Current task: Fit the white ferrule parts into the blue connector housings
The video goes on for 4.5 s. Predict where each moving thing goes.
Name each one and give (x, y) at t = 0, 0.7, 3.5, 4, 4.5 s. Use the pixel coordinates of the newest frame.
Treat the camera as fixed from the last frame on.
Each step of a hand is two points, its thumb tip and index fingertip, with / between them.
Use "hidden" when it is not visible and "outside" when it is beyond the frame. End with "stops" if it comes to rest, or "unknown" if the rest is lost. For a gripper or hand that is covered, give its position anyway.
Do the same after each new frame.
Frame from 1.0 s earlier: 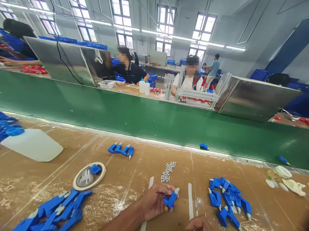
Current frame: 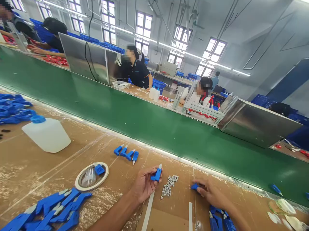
blue connector housing with white tip: (157, 175) (159, 180) (181, 213) (181, 214) (131, 159)
blue connector housing with white tip: (195, 187) hidden (199, 193) stops
left hand: (158, 170)/(159, 169) (159, 176)/(159, 172) (181, 212)/(175, 219) (182, 216)/(177, 221) (140, 158)/(141, 158)
right hand: (198, 184)/(194, 182) (177, 183)/(176, 183) unknown

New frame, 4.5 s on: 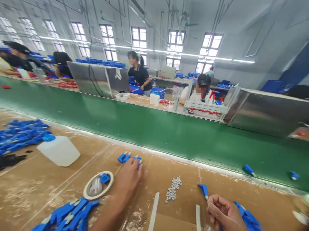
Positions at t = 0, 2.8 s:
blue connector housing with white tip: (131, 164) (124, 165)
blue connector housing with white tip: (249, 169) (183, 218)
left hand: (141, 163)/(143, 163) (185, 200)/(188, 213)

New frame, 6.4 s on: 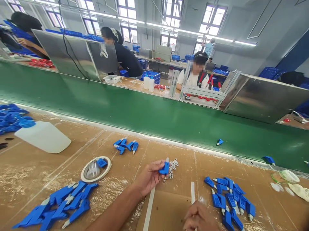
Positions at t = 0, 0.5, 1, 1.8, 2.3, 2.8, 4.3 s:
blue connector housing with white tip: (165, 168) (160, 160) (163, 161) (178, 190) (180, 192) (180, 194) (137, 156)
blue connector housing with white tip: (220, 142) (220, 142) (220, 142) (220, 142) (220, 142) (220, 142) (183, 138)
left hand: (167, 165)/(167, 166) (159, 158)/(160, 156) (162, 158)/(162, 157) (180, 184)/(181, 188) (180, 186)/(182, 190) (181, 190)/(183, 193) (165, 164)/(170, 161)

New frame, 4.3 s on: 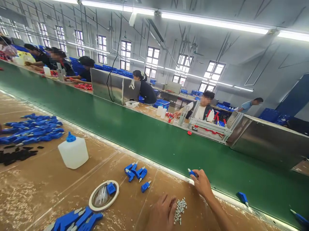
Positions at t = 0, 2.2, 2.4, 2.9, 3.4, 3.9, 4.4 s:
blue connector housing with white tip: (193, 173) outside outside outside (174, 198) (175, 200) (180, 206)
left hand: (173, 204)/(177, 201) outside outside outside (170, 196)/(172, 194) (175, 199)/(174, 200) (179, 204)/(179, 206)
right hand: (188, 173)/(188, 173) outside outside outside unknown

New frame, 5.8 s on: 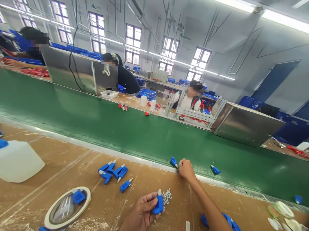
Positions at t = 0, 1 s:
blue connector housing with white tip: (174, 162) (201, 211)
right hand: (176, 164)/(177, 161) (201, 203)/(207, 212)

